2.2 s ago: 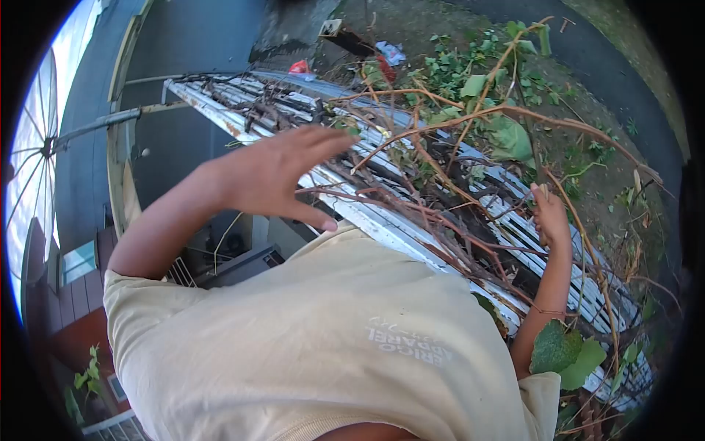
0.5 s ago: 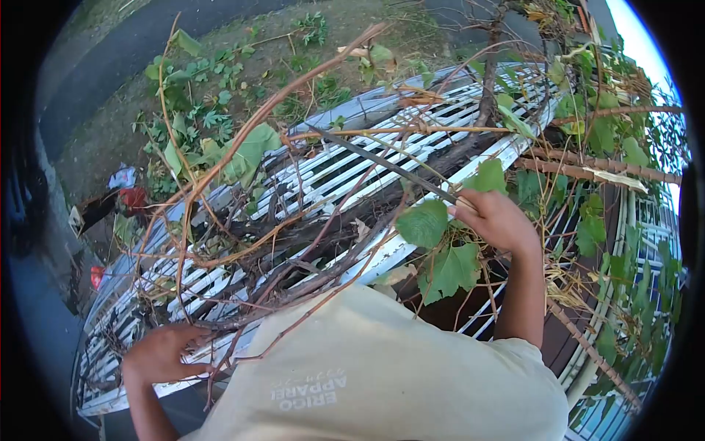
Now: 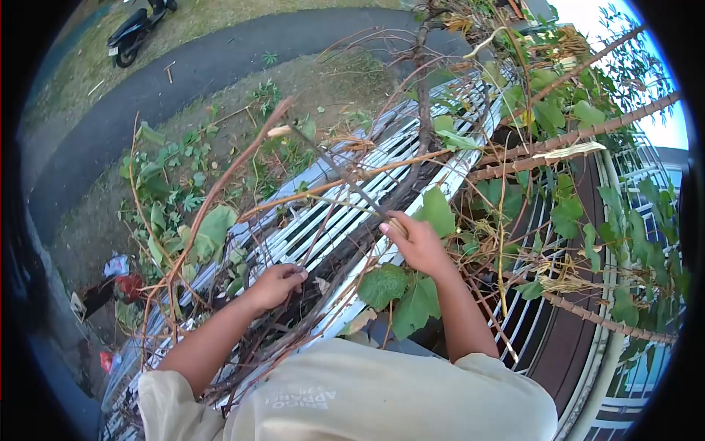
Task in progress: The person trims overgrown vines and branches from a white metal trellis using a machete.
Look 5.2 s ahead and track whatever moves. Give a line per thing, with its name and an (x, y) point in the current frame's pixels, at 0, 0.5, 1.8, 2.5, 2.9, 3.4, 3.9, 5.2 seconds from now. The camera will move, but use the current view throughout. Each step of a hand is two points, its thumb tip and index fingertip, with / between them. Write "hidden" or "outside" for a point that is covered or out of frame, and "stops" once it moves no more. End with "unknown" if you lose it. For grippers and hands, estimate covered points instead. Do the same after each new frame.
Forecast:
machete with wooden handle: (347, 182) (344, 182) (277, 166) (293, 207) (284, 219) (279, 216) (268, 214) (261, 244)
thin reddish bare vine branch: (289, 281) (261, 263) (243, 256) (241, 264) (245, 274) (230, 268) (187, 229) (211, 353)
left hand: (304, 275)/(303, 280) (277, 230)/(273, 242) (265, 212)/(268, 222) (262, 226)/(265, 237) (268, 242)/(269, 250) (238, 242)/(250, 251) (191, 180)/(197, 183) (237, 400)/(230, 401)
right hand: (386, 226)/(391, 214) (382, 231)/(387, 220) (323, 217)/(336, 224) (323, 234)/(341, 231) (331, 249)/(347, 245) (329, 250)/(346, 247) (318, 248)/(322, 233) (314, 258)/(316, 242)

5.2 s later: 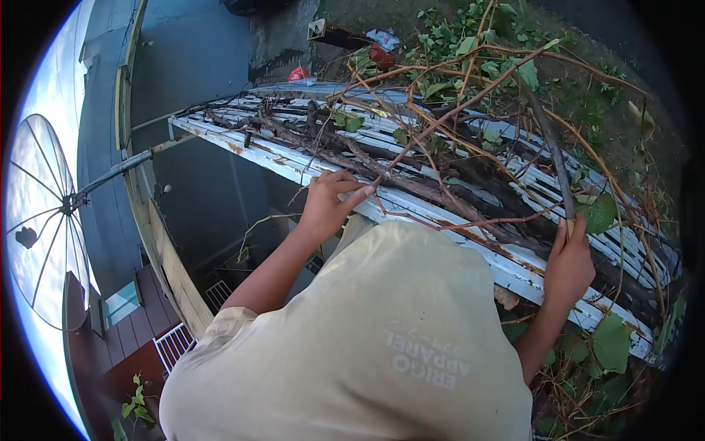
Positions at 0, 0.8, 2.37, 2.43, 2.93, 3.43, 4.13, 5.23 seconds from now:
machete with wooden handle: (554, 154) (559, 159) (567, 161) (568, 158) (589, 158) (600, 191) (612, 246) (556, 215)
thin reddish bare vine branch: (410, 147) (434, 139) (468, 100) (463, 90) (577, 61) (575, 84) (564, 141) (510, 153)
left hand: (368, 195)/(363, 188) (408, 160)/(405, 152) (473, 101)/(468, 112) (473, 92)/(468, 102) (596, 58)/(590, 53) unknown
right hand: (568, 223)/(581, 217) (569, 226)/(582, 220) (571, 229)/(587, 216) (571, 229)/(587, 216) (581, 229)/(602, 218) unknown

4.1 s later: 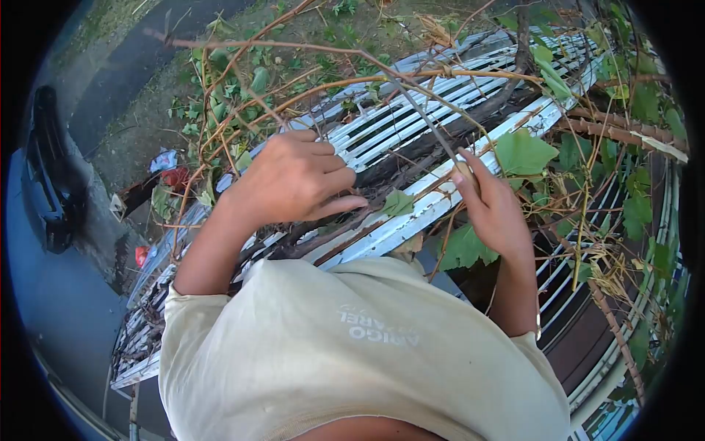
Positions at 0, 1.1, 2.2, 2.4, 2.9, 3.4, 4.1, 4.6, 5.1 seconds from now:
machete with wooden handle: (430, 123) (361, 173) (324, 196) (316, 162) (319, 162) (324, 208) (385, 93) (381, 94) (377, 97)
thin reddish bare vine branch: (303, 127) (294, 169) (281, 185) (284, 178) (292, 180) (280, 173) (188, 126) (137, 100) hidden
long orange-brown leafy vine branch: (226, 68) (226, 68) (226, 68) (226, 68) (226, 68) (226, 68) (226, 68) (226, 68) (204, 101)
left hand: (356, 197)/(325, 188) (312, 202)/(293, 203) (297, 225)/(279, 226) (297, 206)/(280, 214) (297, 206)/(276, 215) (277, 205)/(259, 213) (153, 119)/(138, 126) (224, 152)/(205, 162) (247, 165)/(236, 163)
right hand: (459, 177)/(463, 159) (424, 272)/(426, 265) (377, 233)/(395, 228) (381, 222)/(401, 211) (382, 241)/(412, 251) (373, 241)/(403, 255) (427, 147)/(415, 165) (420, 147)/(399, 159) (417, 155)/(399, 166)

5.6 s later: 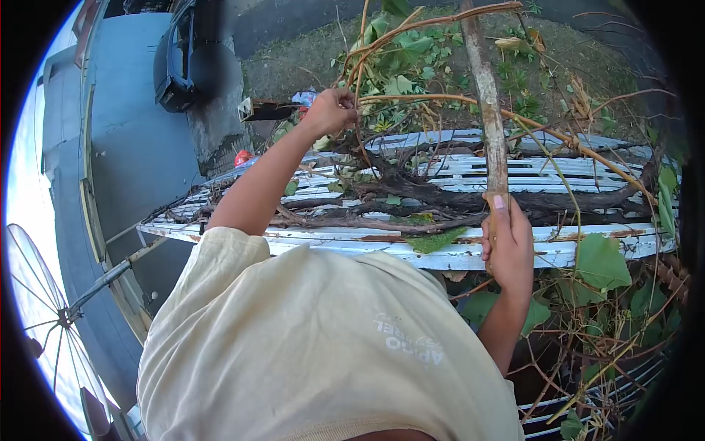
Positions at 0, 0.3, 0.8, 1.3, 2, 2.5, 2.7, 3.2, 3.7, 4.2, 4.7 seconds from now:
machete with wooden handle: (492, 127) (492, 127) (433, 142) (393, 132) (412, 128) (415, 132) (416, 132) (419, 128) stops
long orange-brown leafy vine branch: (358, 52) (336, 69) (294, 107) (288, 90) (307, 104) (313, 103) (318, 100) (321, 94) (321, 108) (321, 114) (318, 114)
left hand: (358, 115)/(355, 111) (329, 132)/(326, 124) (299, 150)/(297, 143) (292, 134)/(289, 128) (304, 135)/(299, 128) (309, 168)/(314, 159) (318, 169)/(317, 160) (328, 159)/(320, 152) (325, 160)/(321, 153) (326, 155)/(322, 151) (317, 169)/(312, 159)
right hand: (501, 198)/(485, 209) (500, 198)/(485, 210) (473, 203)/(469, 221) (430, 173)/(425, 190) (441, 163)/(434, 185) stops

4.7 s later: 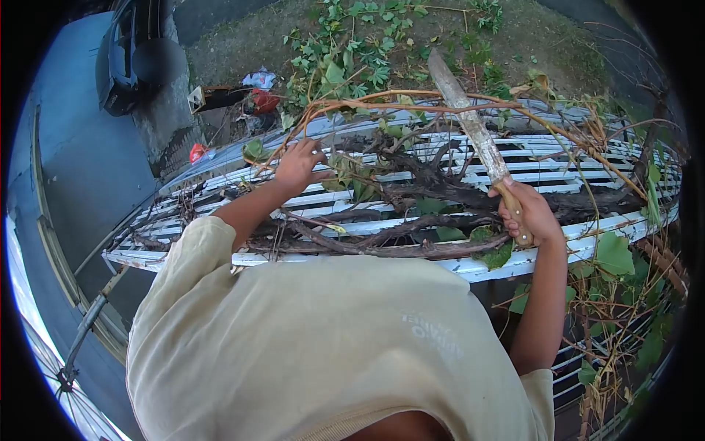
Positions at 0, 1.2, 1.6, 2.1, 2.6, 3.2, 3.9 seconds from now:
machete with wooden handle: (477, 132) (475, 132) (477, 132) (470, 129) (449, 132) (357, 100) (370, 128)
long orange-brown leafy vine branch: (325, 104) (313, 145) (324, 119) (337, 98) (308, 111) (315, 85) (334, 70)
left hand: (332, 171)/(322, 160) (327, 157)/(314, 160) (335, 125)/(326, 119) (347, 128)/(330, 122) (326, 130)/(308, 131) (337, 119)/(326, 109) (355, 111)/(343, 99)
right hand: (509, 177)/(495, 196) (508, 176)/(493, 195) (508, 176)/(494, 194) (505, 176)/(491, 194) (493, 178)/(488, 198) (400, 88)/(409, 76) (401, 104)/(409, 101)

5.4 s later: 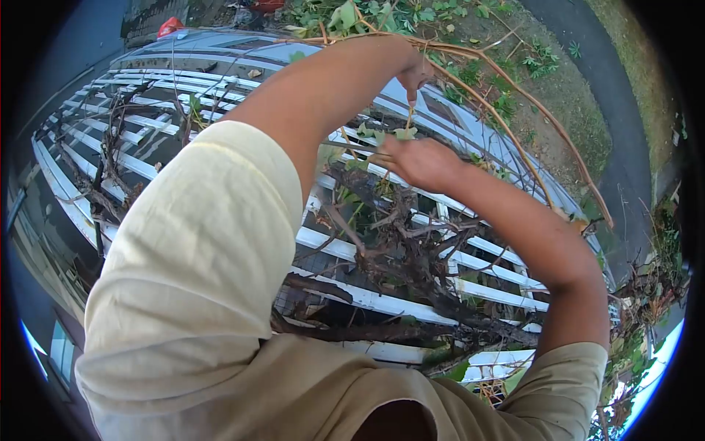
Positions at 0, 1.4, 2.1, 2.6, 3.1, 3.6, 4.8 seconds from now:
machete with wooden handle: (355, 148) (427, 169) (394, 154) (394, 111) (371, 156) (374, 153) (404, 174)
long orange-brown leafy vine branch: (413, 42) (368, 50) (303, 99) (345, 54) (304, 63) (305, 76) (281, 81)
left hand: (411, 108)/(399, 86) (370, 98)/(351, 83) (290, 144)/(301, 129) (346, 105)/(339, 89) (317, 100)/(307, 95) (309, 110)/(296, 102) (278, 140)/(259, 121)
right hand: (400, 165)/(409, 161) (485, 200)/(500, 199) (421, 176)/(418, 176) (404, 126)/(401, 135) (389, 166)/(390, 177) (391, 169)/(389, 181) (435, 176)/(425, 169)

